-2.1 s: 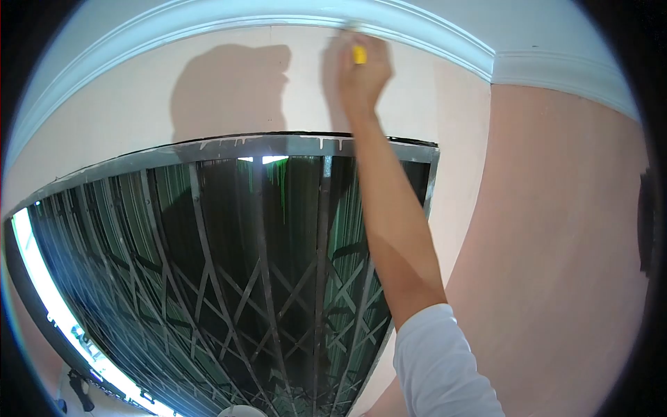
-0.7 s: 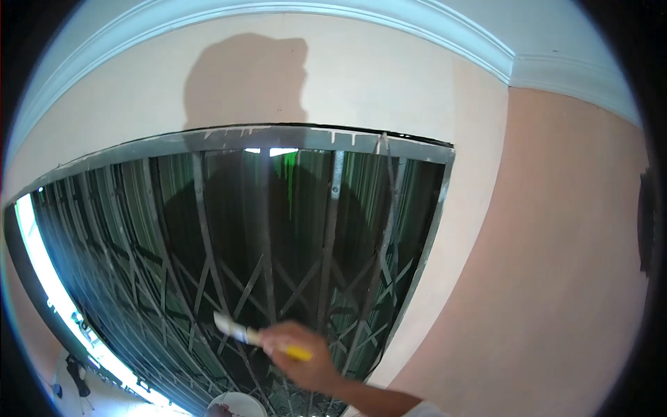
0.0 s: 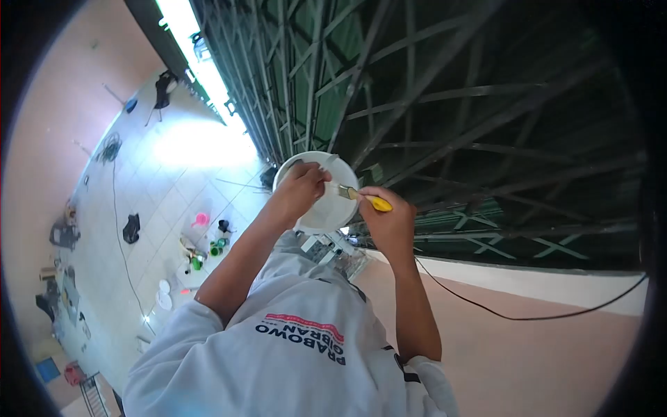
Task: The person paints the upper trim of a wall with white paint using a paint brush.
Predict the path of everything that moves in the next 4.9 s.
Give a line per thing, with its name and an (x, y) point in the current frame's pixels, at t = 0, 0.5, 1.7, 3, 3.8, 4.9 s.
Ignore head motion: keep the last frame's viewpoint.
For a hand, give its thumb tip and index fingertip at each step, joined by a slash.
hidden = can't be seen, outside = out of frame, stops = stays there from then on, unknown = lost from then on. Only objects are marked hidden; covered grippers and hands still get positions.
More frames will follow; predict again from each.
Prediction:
yellow-handled paint brush: (361, 197) hidden (379, 212) hidden hidden hidden
white paint bucket: (317, 193) (317, 193) (331, 191) (346, 177) (350, 172) (355, 178)
left hand: (324, 173)/(328, 182) (330, 181)/(334, 185) (339, 169)/(346, 181) (337, 165)/(344, 164) (336, 166)/(334, 177) (340, 175)/(330, 183)
right hand: (363, 199)/(365, 192) (332, 183)/(334, 181) (390, 219)/(390, 213) unknown

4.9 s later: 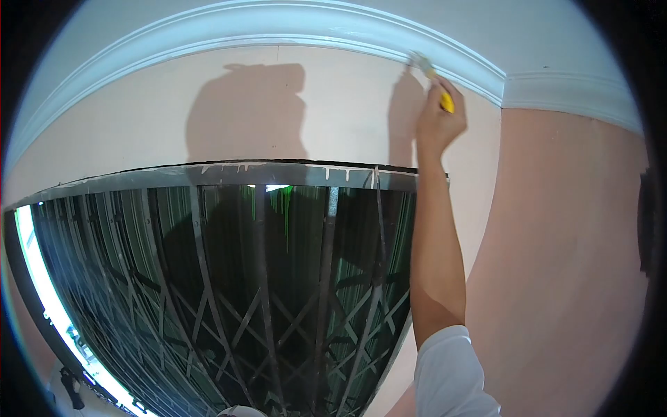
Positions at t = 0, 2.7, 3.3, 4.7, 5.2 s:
yellow-handled paint brush: (435, 81) (288, 52) (142, 89) (97, 155) (129, 83)
white paint bucket: (242, 413) outside outside outside outside
right hand: (437, 84)/(437, 79) (284, 54)/(289, 46) (141, 92)/(143, 83) (99, 157)/(97, 149) (132, 84)/(133, 77)

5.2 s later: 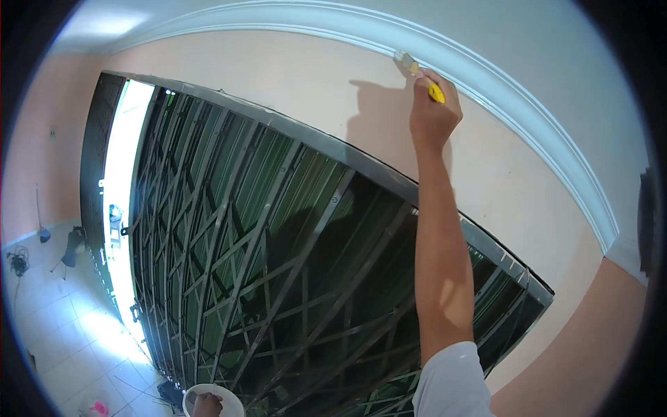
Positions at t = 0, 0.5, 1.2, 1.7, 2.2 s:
yellow-handled paint brush: (420, 76) (498, 119) (307, 272) (351, 331) (406, 48)
white paint bucket: (214, 403) (211, 404) (219, 405) (226, 415) (221, 406)
left hand: (218, 407)/(216, 405) (216, 406)/(214, 404) outside/(217, 413) stops
right hand: (425, 81)/(426, 74) (497, 123)/(500, 116) (314, 287)/(318, 281) (354, 341)/(359, 336) (411, 47)/(410, 45)

